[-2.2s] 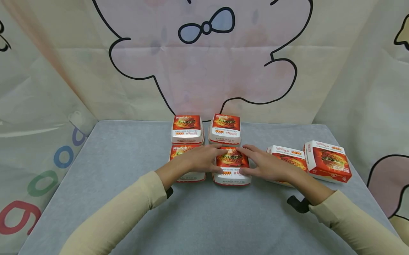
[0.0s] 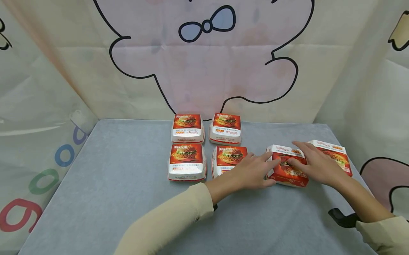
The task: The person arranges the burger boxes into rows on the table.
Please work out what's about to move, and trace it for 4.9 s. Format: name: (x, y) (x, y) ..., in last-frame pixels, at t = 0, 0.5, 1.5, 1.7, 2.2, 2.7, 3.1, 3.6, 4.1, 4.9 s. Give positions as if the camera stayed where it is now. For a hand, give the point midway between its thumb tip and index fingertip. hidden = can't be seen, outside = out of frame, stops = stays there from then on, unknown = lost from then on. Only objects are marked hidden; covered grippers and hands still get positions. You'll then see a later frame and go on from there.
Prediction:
red and white burger box: (288, 165) (283, 165) (280, 164) (279, 164) (279, 165) (278, 166) (278, 166) (276, 162) stops
left hand: (283, 172) (284, 178) (280, 180) (280, 181) (282, 177) (278, 172) (278, 177) (278, 179) (280, 183) (281, 176)
right hand: (293, 152) (288, 153) (289, 156) (289, 157) (286, 156) (282, 155) (282, 154) (288, 148) (289, 155) (288, 156)

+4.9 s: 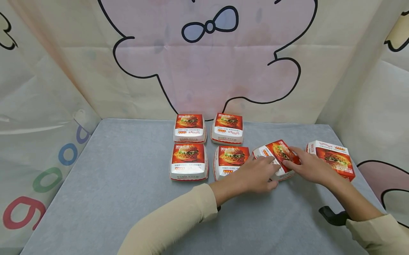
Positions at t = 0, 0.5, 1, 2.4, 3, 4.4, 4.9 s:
red and white burger box: (332, 160) (332, 160) (332, 160) (332, 160) (327, 161) (315, 148) (305, 140)
left hand: (283, 176) (278, 170) (278, 176) (280, 182) (280, 180) (269, 132) (270, 134)
right hand: (290, 156) (287, 155) (286, 156) (285, 157) (325, 137) (326, 137) (317, 131)

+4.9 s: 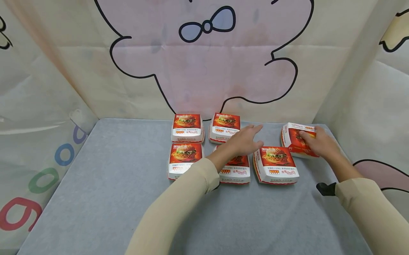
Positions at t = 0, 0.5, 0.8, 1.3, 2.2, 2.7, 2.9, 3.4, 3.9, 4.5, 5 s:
red and white burger box: (302, 140) (295, 136) (288, 134) (281, 132) (272, 133) (270, 133) (269, 133) (269, 132) (266, 131) (263, 131) (263, 131)
left hand: (267, 133) (268, 135) (270, 137) (273, 139) (272, 147) (273, 148) (274, 147) (275, 147) (275, 147) (271, 138) (270, 139)
right hand: (314, 130) (307, 127) (300, 126) (291, 124) (281, 124) (279, 124) (278, 124) (282, 126) (277, 129) (273, 127) (273, 127)

